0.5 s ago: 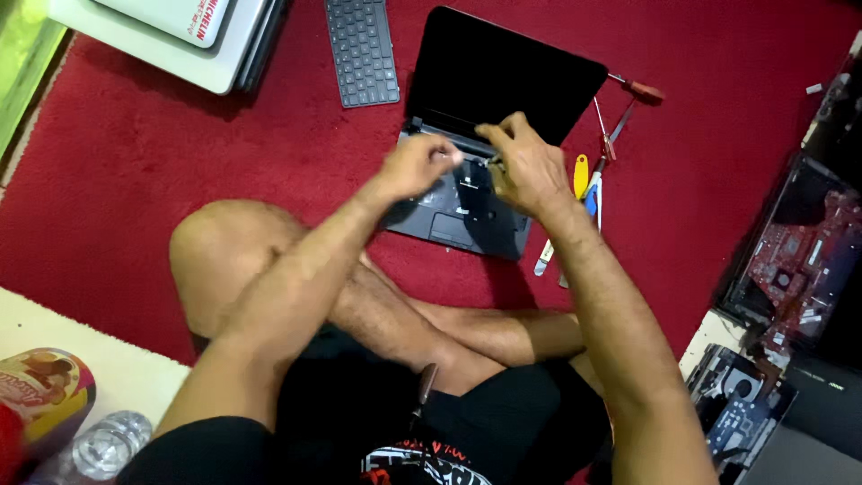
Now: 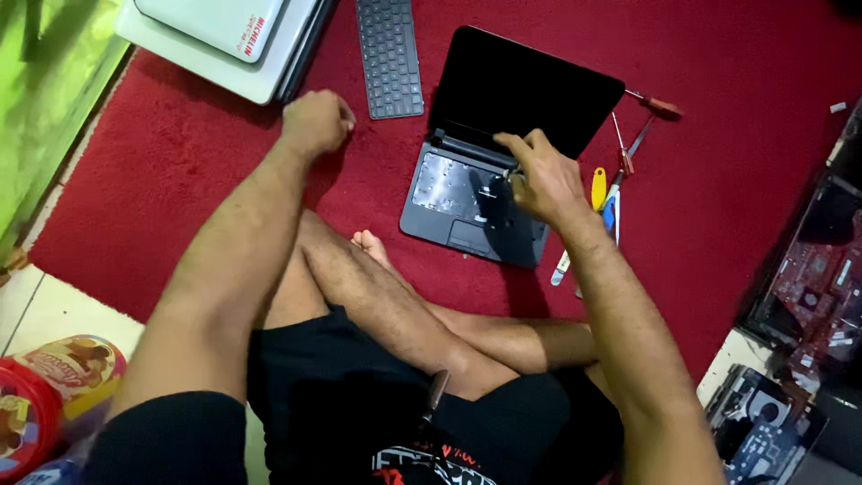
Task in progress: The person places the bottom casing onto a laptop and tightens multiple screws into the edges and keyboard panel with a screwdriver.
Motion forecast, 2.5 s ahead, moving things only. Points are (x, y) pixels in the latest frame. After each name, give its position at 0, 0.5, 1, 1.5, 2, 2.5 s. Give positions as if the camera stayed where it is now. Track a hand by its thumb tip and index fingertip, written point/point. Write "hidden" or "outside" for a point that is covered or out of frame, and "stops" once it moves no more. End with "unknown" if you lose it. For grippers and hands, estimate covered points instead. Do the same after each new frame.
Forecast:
small screwdriver: (512, 175) (512, 176) (510, 180) (504, 183) (508, 180) (495, 187)
left hand: (350, 126)/(354, 127) (365, 125)/(371, 117) (360, 93)/(354, 96) (466, 136)/(471, 135) (483, 182)/(480, 184) (482, 181)/(487, 179)
right hand: (517, 180)/(497, 136) (507, 178)/(494, 149) (507, 176)/(503, 151) (506, 195)/(495, 141) (513, 173)/(514, 171) (502, 183)/(498, 160)

